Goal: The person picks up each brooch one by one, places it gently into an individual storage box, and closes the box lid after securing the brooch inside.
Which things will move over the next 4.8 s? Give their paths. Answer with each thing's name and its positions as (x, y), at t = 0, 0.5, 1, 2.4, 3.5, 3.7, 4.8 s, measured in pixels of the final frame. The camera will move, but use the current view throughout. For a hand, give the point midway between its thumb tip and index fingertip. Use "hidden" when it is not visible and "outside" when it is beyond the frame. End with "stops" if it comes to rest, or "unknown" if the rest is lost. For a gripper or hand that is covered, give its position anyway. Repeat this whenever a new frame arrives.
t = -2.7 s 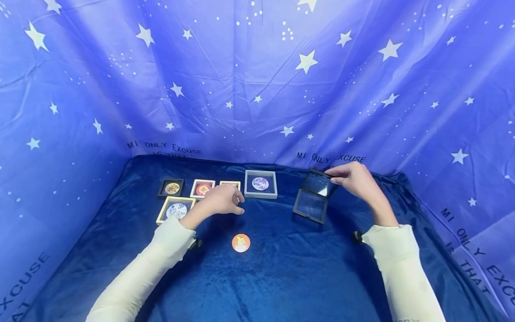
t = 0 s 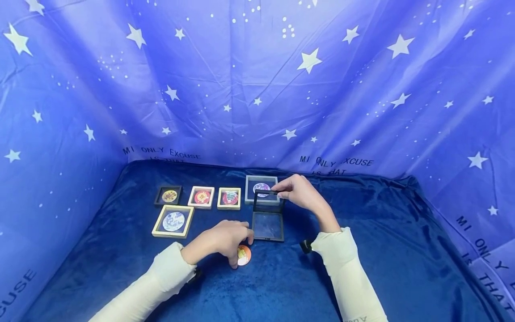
round orange brooch: (242, 255) (243, 256) (243, 257) (251, 242) (269, 219) stops
left hand: (250, 259) (250, 263) (250, 262) (258, 247) (279, 223) stops

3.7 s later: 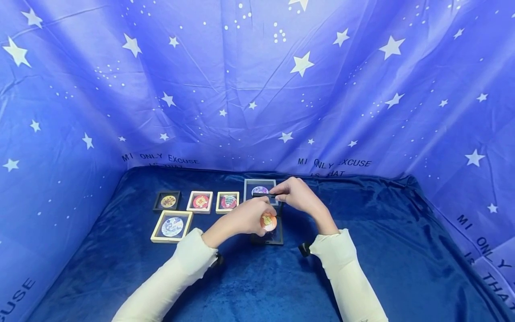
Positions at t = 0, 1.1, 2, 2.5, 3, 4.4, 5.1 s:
left hand: (277, 226) (277, 226) (276, 226) (276, 226) (275, 228) (278, 228) (269, 188)

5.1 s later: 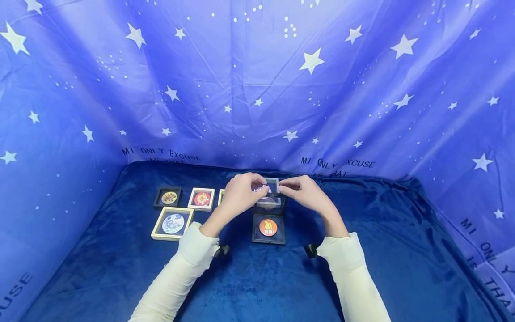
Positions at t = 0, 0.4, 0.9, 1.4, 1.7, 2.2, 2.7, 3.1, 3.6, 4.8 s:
left hand: (274, 187) (269, 188) (265, 199) (266, 202) (266, 200) (267, 198) (268, 202) (268, 202) (266, 206) (266, 223)
right hand: (285, 186) (290, 186) (289, 196) (288, 202) (288, 202) (287, 201) (287, 202) (286, 202) (286, 204) (285, 223)

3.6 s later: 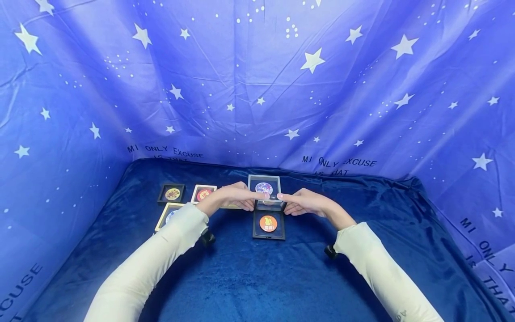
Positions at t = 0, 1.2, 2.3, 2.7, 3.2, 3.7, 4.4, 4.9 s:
left hand: (267, 203) (267, 220) (267, 220) (267, 222) stops
right hand: (287, 201) (286, 220) (285, 220) (285, 222) stops

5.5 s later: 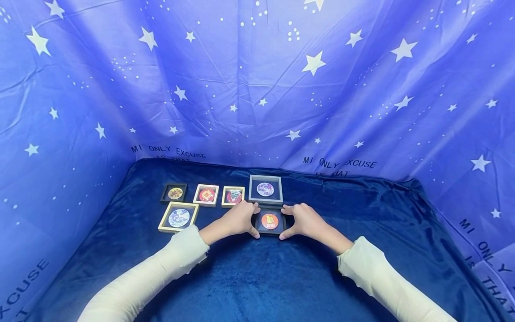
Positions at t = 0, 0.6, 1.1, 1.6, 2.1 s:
left hand: (267, 224) (265, 217) (263, 224) (264, 224) (256, 224)
right hand: (287, 225) (287, 225) (287, 224) (286, 221) (286, 213)

